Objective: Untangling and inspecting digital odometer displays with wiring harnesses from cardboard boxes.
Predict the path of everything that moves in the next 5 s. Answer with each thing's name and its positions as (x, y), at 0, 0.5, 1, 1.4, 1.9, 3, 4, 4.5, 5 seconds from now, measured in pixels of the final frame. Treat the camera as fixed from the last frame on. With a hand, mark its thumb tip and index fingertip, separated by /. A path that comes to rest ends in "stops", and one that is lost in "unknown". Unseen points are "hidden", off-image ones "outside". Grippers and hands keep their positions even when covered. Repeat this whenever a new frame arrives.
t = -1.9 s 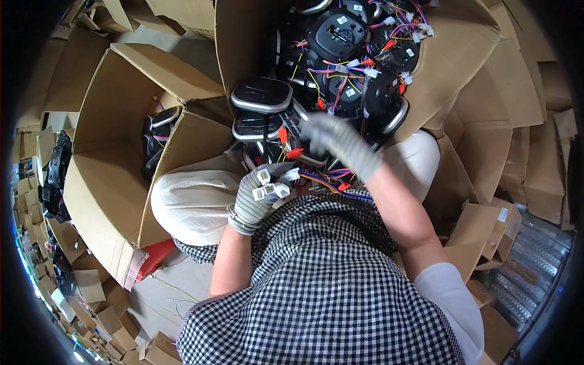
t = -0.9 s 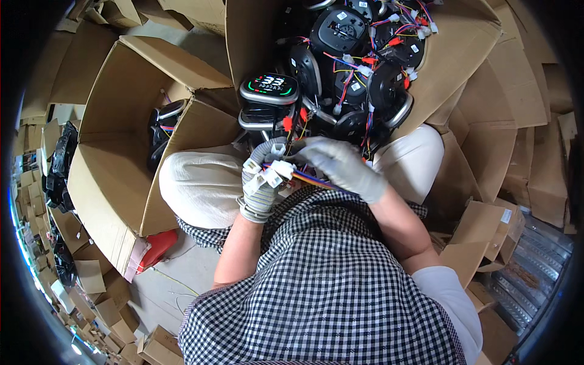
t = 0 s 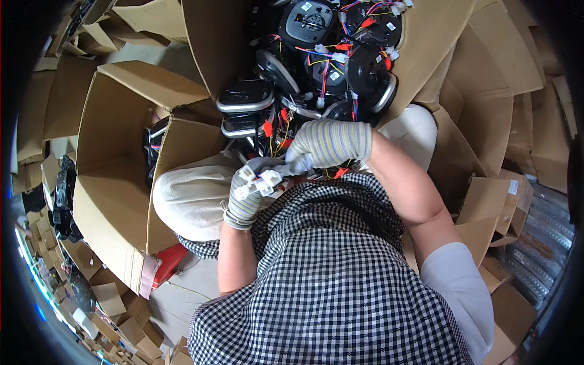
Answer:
bunch of white wire connectors: (256, 182) (252, 171) (280, 187) (274, 185) (261, 184) (260, 175) (284, 190) (268, 191) (249, 177)
multicolored test cable with white plug: (301, 168) (292, 162) (317, 170) (312, 170) (304, 176) (313, 150) (325, 172) (314, 182) (292, 168)
black odometer display with silver rim: (277, 72) (283, 69) (277, 67) (262, 79) stops
black odometer display with silver rim: hidden hidden (267, 19) (267, 19) (257, 20) (248, 70) stops
black odometer display with silver rim: (308, 22) (308, 22) (308, 22) (308, 22) (308, 22) (308, 22) (308, 22) (292, 73) (306, 105)
left hand: (281, 178)/(277, 164) (271, 166)/(272, 160) (291, 182)/(293, 163) (291, 179)/(293, 165) (269, 159)/(257, 137) (273, 166)/(273, 155) (295, 185)/(294, 176) (285, 170)/(269, 146) (254, 153)/(255, 139)
right hand: (291, 173)/(299, 171) (277, 143)/(281, 145) (284, 93)/(282, 85) (322, 37)/(324, 43) (280, 125)/(272, 115) (313, 155)/(315, 157) (344, 44)/(342, 37) (291, 130)/(287, 123) (294, 151)/(290, 156)

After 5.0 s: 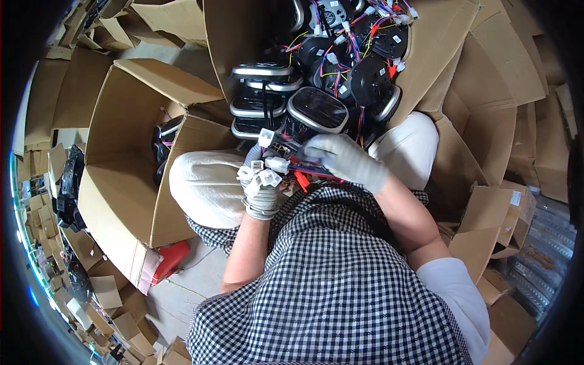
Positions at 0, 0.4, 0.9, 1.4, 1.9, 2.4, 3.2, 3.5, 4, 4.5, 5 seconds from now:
bunch of white wire connectors: (259, 175) (266, 170) (283, 176) (290, 179) (292, 179) (286, 181) (283, 174) (272, 160) (283, 154) (281, 159) (307, 185)
multicolored test cable with white plug: (301, 169) (327, 131) (317, 148) (329, 153) (335, 164) (333, 164) (328, 173) (323, 161) (353, 121) (319, 141) (320, 159)
black odometer display with silver rim: (330, 13) (330, 13) (330, 13) (330, 13) (330, 13) outside (308, 81) (308, 83) (310, 85) stops
left hand: (266, 153)/(267, 139) (275, 152)/(273, 131) (303, 166)/(297, 143) (306, 173)/(304, 153) (305, 174)/(308, 156) (304, 171)/(303, 151) (303, 147)/(289, 114) (291, 139)/(284, 116) (296, 146)/(296, 125) (295, 164)/(299, 155) (315, 179)/(310, 163)
right hand: (304, 152)/(300, 157) (328, 144)/(323, 146) (317, 150)/(321, 151) (318, 117)/(317, 110) (328, 46)/(331, 49) (350, 2)/outside (290, 158)/(283, 137) (294, 155)/(285, 144) (351, 132)/(343, 128) (325, 134)/(326, 127) (323, 159)/(320, 155)

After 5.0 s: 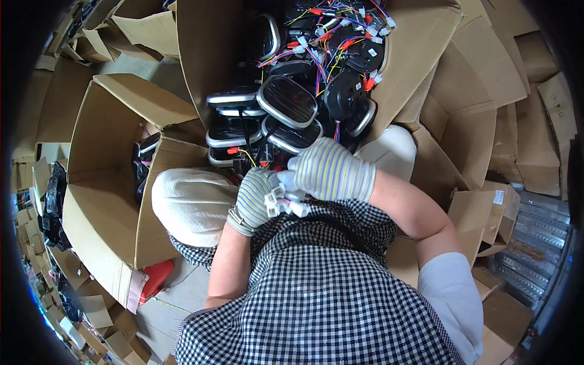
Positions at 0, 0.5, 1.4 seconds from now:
multicolored test cable with white plug: (297, 177) (320, 171) (319, 171)
left hand: (293, 196)/(288, 180) (301, 194)/(296, 171) (298, 191)/(297, 170)
right hand: (300, 177)/(297, 172) (305, 52)/(299, 46) (276, 65)/(279, 60)

